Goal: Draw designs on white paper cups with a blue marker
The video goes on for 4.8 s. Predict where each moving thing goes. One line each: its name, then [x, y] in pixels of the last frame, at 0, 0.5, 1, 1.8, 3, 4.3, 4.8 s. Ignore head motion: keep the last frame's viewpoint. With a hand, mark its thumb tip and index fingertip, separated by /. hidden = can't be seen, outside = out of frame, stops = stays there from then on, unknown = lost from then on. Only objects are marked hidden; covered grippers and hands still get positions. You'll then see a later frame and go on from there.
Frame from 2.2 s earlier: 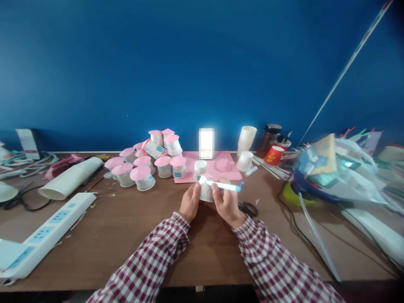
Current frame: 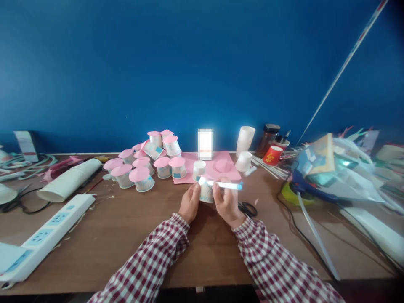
white paper cup with pink top: [206, 189] [206, 189] [206, 189] [199, 184] [198, 180] [198, 174] [198, 174]
white marker with blue end: [225, 185] [225, 185] [225, 184] [230, 191] [216, 186] stops
left hand: [200, 184]/[205, 186] [200, 184]/[206, 185] [200, 184]/[205, 186] [191, 180]/[200, 179] [189, 176]/[200, 173] [191, 176]/[201, 171] [193, 178]/[201, 173]
right hand: [215, 185]/[214, 183] [214, 185]/[213, 184] [215, 184]/[213, 184] [221, 182]/[217, 179] [211, 185]/[208, 177] stops

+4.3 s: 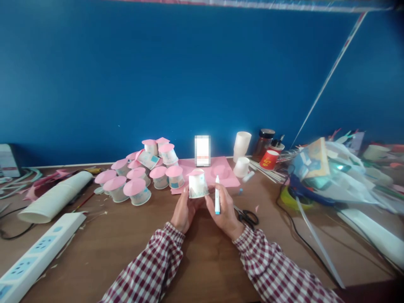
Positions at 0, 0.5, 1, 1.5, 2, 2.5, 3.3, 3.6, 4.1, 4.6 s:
white paper cup with pink top: [198, 184] [198, 184] [197, 185] [196, 187] [194, 188] [198, 189] [197, 190] [197, 190] [200, 191] [200, 192]
white marker with blue end: [217, 196] [217, 196] [217, 195] [215, 198] [218, 201] [223, 203] [221, 201] [218, 207] [222, 198] [222, 197]
left hand: [190, 187]/[200, 181] [192, 189]/[200, 183] [195, 190]/[197, 182] [188, 187]/[200, 182] [185, 187]/[197, 182] [190, 187]/[198, 184] [188, 187]/[201, 184] [189, 187]/[201, 185] [193, 188]/[203, 187] [193, 189]/[204, 188]
right hand: [209, 196]/[210, 187] [209, 196]/[209, 188] [210, 195]/[210, 186] [206, 198]/[208, 187] [211, 197]/[209, 192] [213, 202]/[208, 196] stops

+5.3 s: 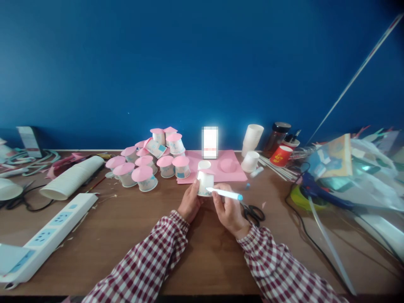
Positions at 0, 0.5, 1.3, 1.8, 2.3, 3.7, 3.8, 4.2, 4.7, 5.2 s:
white marker with blue end: [225, 193] [224, 192] [229, 190] [226, 190] [228, 189] [235, 184] stops
right hand: [215, 192]/[211, 191] [215, 191]/[211, 190] [218, 189]/[214, 188] [217, 190]/[214, 190] [219, 188]/[216, 188] [225, 184]/[222, 183] stops

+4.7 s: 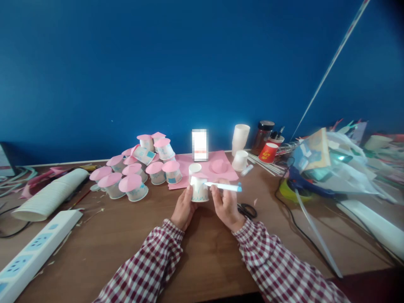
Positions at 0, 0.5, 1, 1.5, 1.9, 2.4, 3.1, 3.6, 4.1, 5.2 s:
white marker with blue end: [223, 186] [223, 187] [224, 186] [225, 187] [220, 192] [221, 192] [220, 192] [219, 196] stops
right hand: [214, 186]/[211, 186] [213, 187]/[210, 186] [214, 186]/[212, 186] [214, 188]/[211, 187] [210, 191]/[208, 191] [211, 191]/[209, 190] [210, 192]/[207, 190] [209, 193]/[207, 191] stops

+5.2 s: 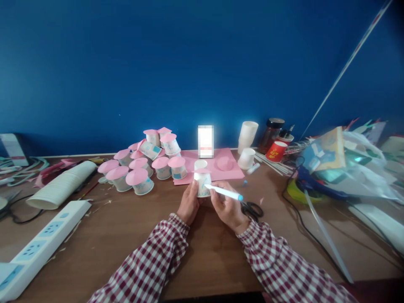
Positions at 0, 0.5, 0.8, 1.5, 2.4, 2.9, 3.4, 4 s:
white marker with blue end: [224, 192] [224, 191] [223, 190] [225, 189] [228, 185] stops

